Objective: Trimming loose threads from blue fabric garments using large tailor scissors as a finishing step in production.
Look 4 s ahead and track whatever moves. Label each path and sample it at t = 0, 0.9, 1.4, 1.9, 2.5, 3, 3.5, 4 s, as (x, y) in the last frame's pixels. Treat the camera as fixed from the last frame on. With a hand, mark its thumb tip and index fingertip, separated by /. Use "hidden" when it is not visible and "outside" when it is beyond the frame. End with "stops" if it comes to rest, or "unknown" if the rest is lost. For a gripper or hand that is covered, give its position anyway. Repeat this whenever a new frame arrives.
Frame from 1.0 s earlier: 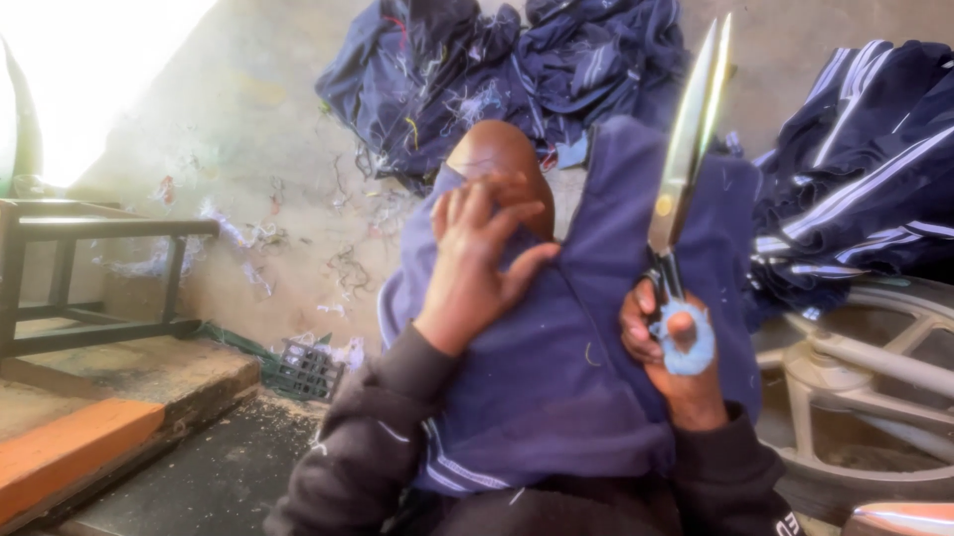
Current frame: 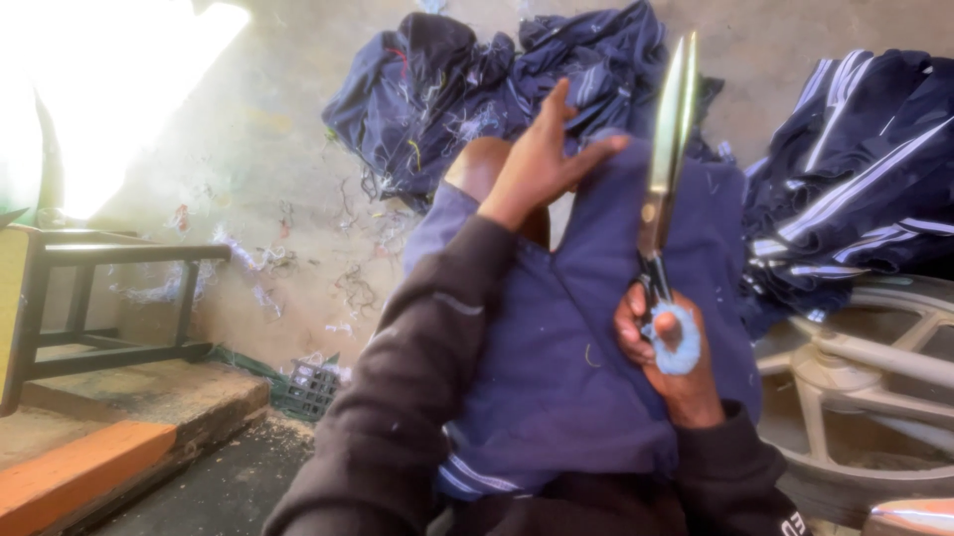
large tailor scissors with blue-wrapped handle: (653, 219) (650, 213) (543, 182) (768, 88) (578, 153) (605, 212) stops
blue garment with white stripes: (578, 328) (578, 328) (570, 317) (566, 284) (565, 265) (562, 279) (563, 283) (565, 275)
left hand: (616, 149)/(563, 86) (416, 169)/(366, 106) (437, 306)/(430, 287) (439, 253)/(429, 244) (439, 267)/(436, 267) (400, 299)/(389, 281) (547, 369)/(545, 360) (344, 295)/(307, 261)
right hand: (660, 322)/(635, 314) (662, 312)/(639, 307) (552, 267)/(564, 240) (687, 194)/(725, 189) (679, 292)/(609, 301) (596, 278)/(590, 301) (606, 277)/(593, 299) (572, 281)/(574, 296)

